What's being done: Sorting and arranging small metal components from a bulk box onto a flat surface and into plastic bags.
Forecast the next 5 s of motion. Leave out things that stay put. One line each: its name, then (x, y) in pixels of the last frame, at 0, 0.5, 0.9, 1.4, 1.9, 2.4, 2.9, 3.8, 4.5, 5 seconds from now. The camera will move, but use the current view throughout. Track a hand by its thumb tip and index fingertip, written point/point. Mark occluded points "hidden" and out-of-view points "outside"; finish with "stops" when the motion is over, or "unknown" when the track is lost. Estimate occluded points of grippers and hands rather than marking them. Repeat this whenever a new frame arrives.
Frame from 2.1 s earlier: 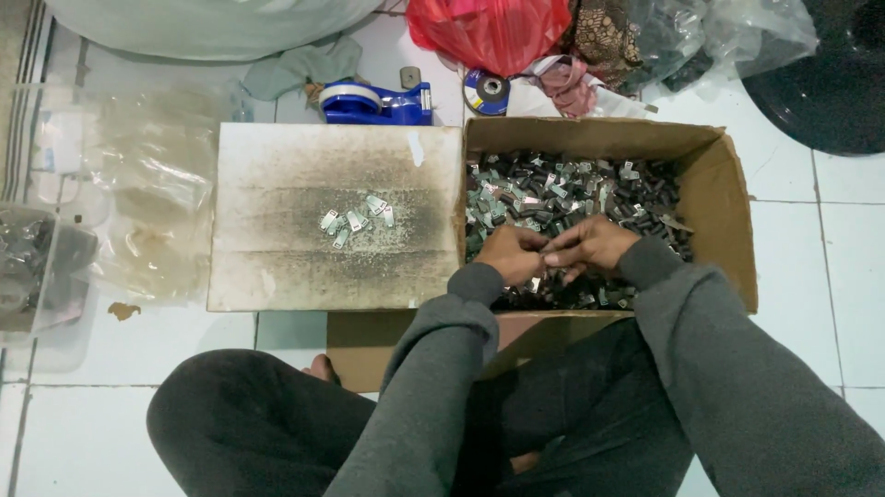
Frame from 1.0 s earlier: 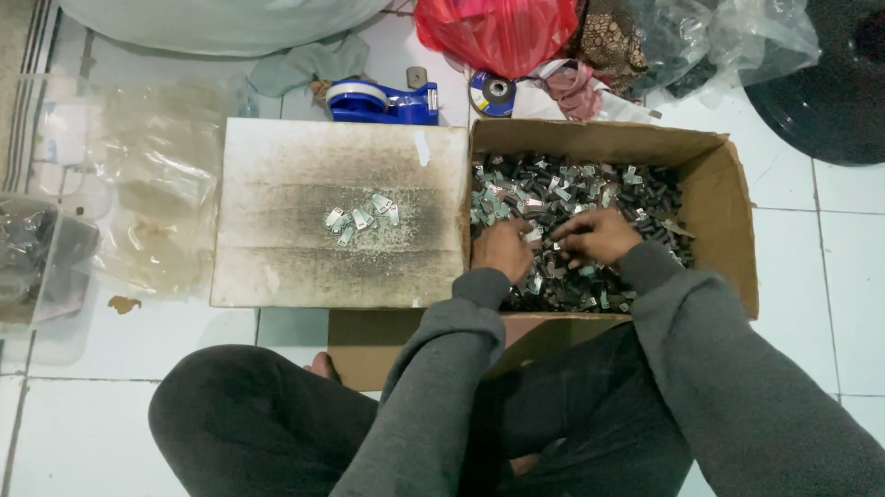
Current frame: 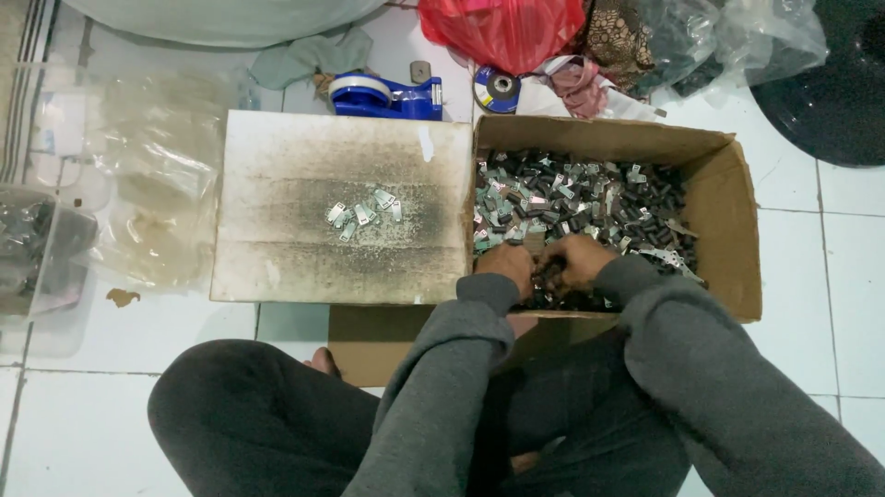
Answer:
bunch of small metal plates: (560, 256) (571, 261) (559, 255) (544, 250) (537, 252) (534, 243) (527, 241) (571, 253) (560, 248) (556, 247)
left hand: (525, 277)/(517, 284) (566, 244)/(567, 242) (565, 221)/(557, 238) (551, 213)/(559, 229) (556, 203)/(545, 226) (537, 199)/(541, 226) (531, 183)/(535, 219) (585, 229)/(570, 240) (573, 208)/(554, 226) (574, 224)/(572, 233)
right hand: (546, 291)/(543, 268) (583, 256)/(571, 248) (567, 259)/(561, 237) (557, 241)/(564, 227) (558, 249)/(551, 239) (556, 251)/(553, 235) (536, 295)/(542, 264) (587, 245)/(573, 235) (569, 254)/(564, 223) (591, 214)/(592, 213)

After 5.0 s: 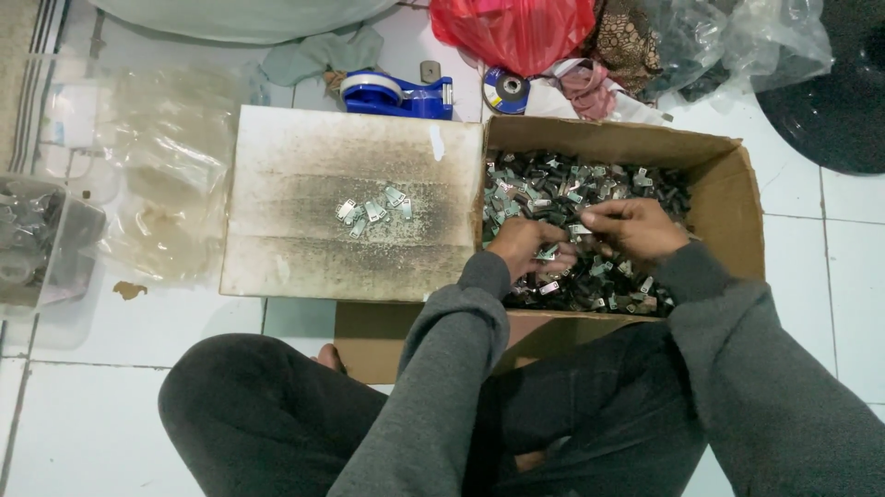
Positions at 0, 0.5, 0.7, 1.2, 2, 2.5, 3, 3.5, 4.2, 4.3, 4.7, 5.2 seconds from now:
bunch of small metal plates: (549, 251) (565, 244) (566, 245) (582, 235) (578, 245) (579, 237) (565, 216) (417, 199) (378, 215) (372, 217) (361, 220) (361, 220)
left hand: (566, 229)/(565, 238) (575, 234)/(570, 245) (579, 229)/(572, 245) (560, 223)/(560, 231) (566, 242)/(563, 234) (566, 240)/(566, 235) (556, 224)/(559, 196) (410, 217)/(414, 174) (363, 241)/(354, 213) (356, 235)/(355, 204) (433, 228)/(439, 194) (520, 269)/(515, 266)
right hand: (584, 220)/(584, 219) (569, 254)/(566, 232) (567, 247)/(565, 233) (634, 196)/(588, 212) (580, 255)/(566, 216) (597, 229)/(580, 220) (568, 216)/(569, 208) (418, 206)/(411, 184) (388, 233)/(375, 203) (382, 233)/(367, 205) (489, 185)/(485, 161) (540, 268)/(536, 249)

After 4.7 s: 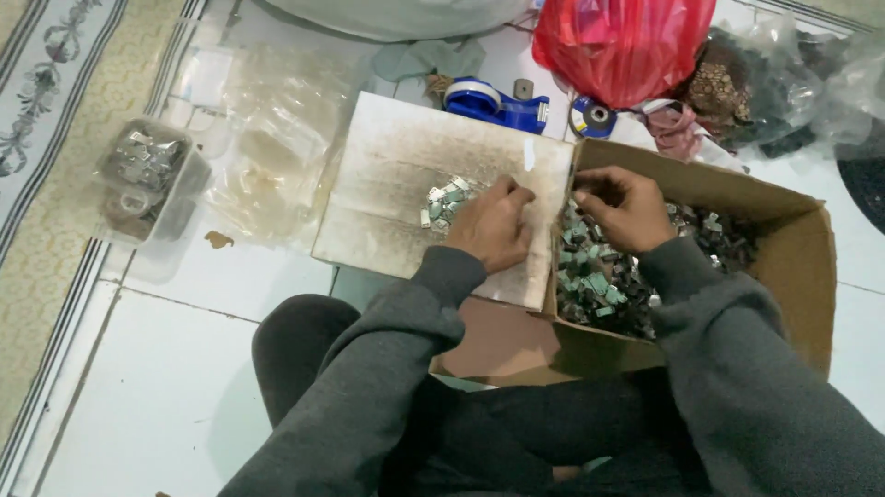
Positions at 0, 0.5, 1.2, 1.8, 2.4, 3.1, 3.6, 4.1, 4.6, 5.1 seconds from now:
bunch of small metal plates: hidden hidden hidden (634, 284) (634, 281) (637, 268) (633, 272) (644, 264) (648, 257) (590, 219)
left hand: (522, 226)/(531, 196) (582, 285)/(576, 281) (590, 304)/(582, 310) (631, 285)/(635, 267) (637, 275)/(632, 259) (637, 262)/(636, 247) (636, 263)/(633, 244) (635, 262)/(635, 235) (642, 252)/(637, 231) (577, 216)/(572, 193)
right hand: (579, 196)/(579, 173) (597, 288)/(595, 269) (595, 327)/(594, 309) (631, 296)/(632, 294) (637, 288)/(634, 280) (646, 271)/(642, 265) (638, 273)/(634, 259) (666, 268)/(651, 256) (665, 259)/(653, 248) (606, 210)/(592, 202)

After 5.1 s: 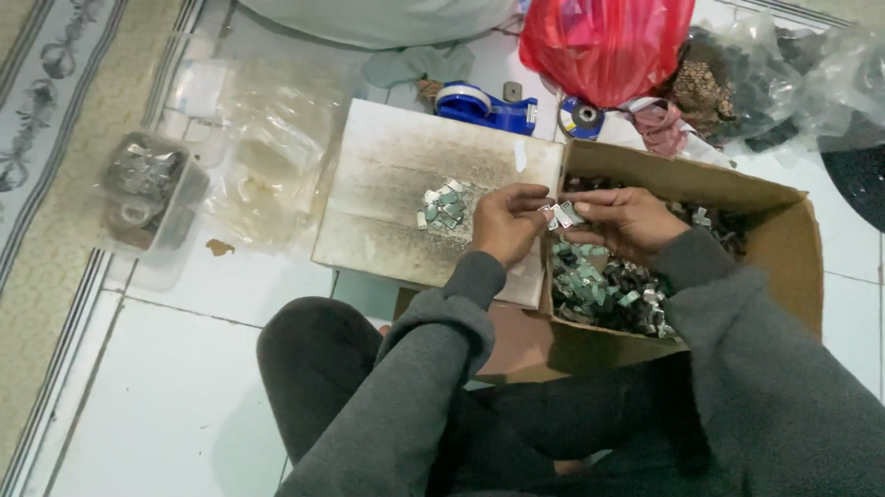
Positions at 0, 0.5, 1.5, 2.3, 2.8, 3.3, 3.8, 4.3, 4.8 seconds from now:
bunch of small metal plates: (563, 215) (456, 193) hidden hidden hidden hidden hidden hidden hidden
bunch of small metal plates: hidden hidden hidden hidden hidden (589, 261) (596, 253) (597, 256) (593, 243)
left hand: (550, 213)/(544, 190) (437, 195)/(439, 174) (556, 248)/(562, 235) (560, 244)/(552, 245) (581, 253)/(569, 250) (600, 255)/(598, 246) (596, 237)/(593, 228) (589, 248)/(599, 234) (592, 242)/(600, 218)
right hand: (577, 206)/(565, 199) (470, 193)/(463, 182) (582, 242)/(580, 227) (566, 299)/(567, 261) (560, 313)/(568, 299) (586, 271)/(591, 266) (611, 247)/(600, 248) (612, 241)/(600, 249) (605, 241)/(602, 230)

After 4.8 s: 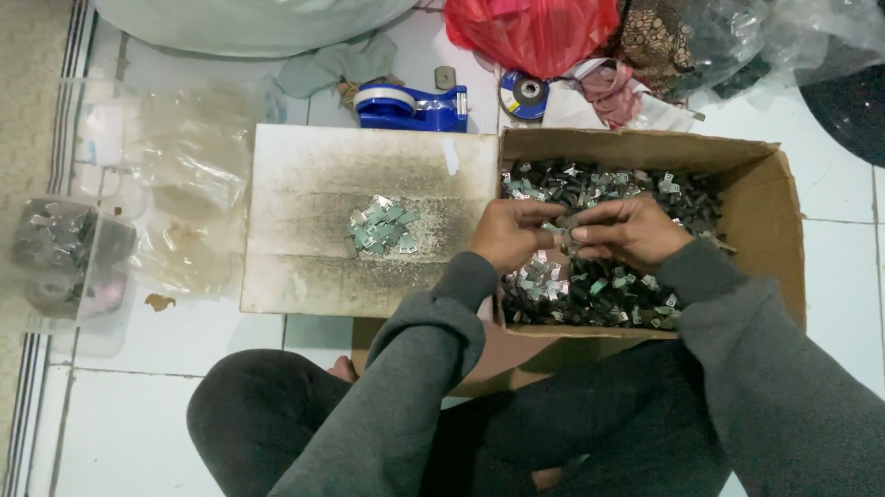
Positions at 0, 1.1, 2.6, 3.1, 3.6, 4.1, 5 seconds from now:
bunch of small metal plates: (563, 237) (396, 225) hidden hidden hidden hidden hidden
bunch of small metal plates: hidden hidden hidden hidden hidden (574, 266) (570, 244)
left hand: (561, 238)/(567, 208) (386, 266)/(350, 202) (531, 271)/(521, 272) (531, 275)/(518, 285) (533, 272)/(528, 279) (564, 259)/(567, 250) (562, 225)/(564, 216)
right hand: (576, 234)/(572, 220) (422, 249)/(413, 183) (539, 288)/(540, 251) (541, 315)/(547, 297) (553, 326)/(556, 295) (580, 259)/(571, 247) (579, 245)/(574, 226)

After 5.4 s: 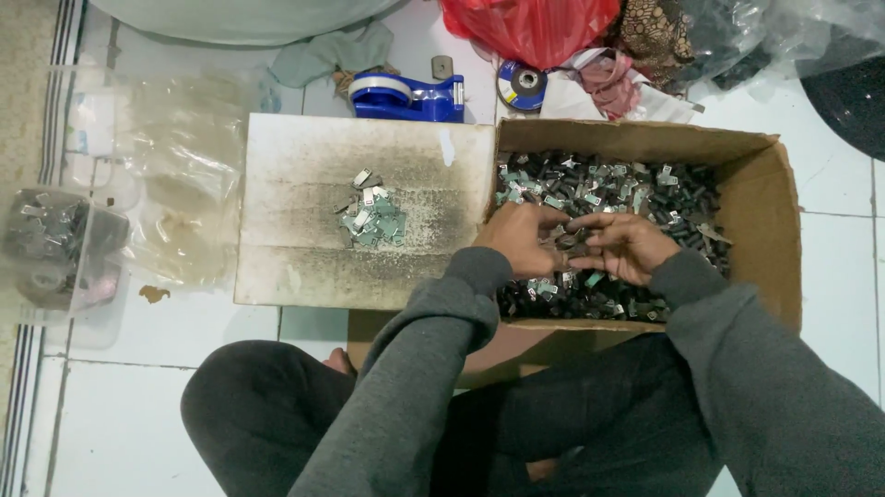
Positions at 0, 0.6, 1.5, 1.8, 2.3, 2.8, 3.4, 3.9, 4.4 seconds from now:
bunch of small metal plates: (568, 240) (568, 238) (577, 232) (549, 229) (456, 211) (376, 208) hidden hidden hidden
left hand: (574, 256)/(578, 217) (560, 242)/(565, 225) (555, 228)/(563, 216) (529, 228)/(534, 216) (435, 213)/(437, 197) (352, 215)/(347, 184) (402, 219)/(404, 188) (511, 233)/(520, 219) (495, 198)/(503, 189)
right hand: (590, 242)/(565, 222) (579, 234)/(568, 222) (596, 234)/(575, 212) (575, 238)/(548, 211) (472, 213)/(461, 191) (423, 212)/(402, 177) (493, 186)/(489, 150) (539, 254)/(524, 214) (541, 260)/(546, 254)

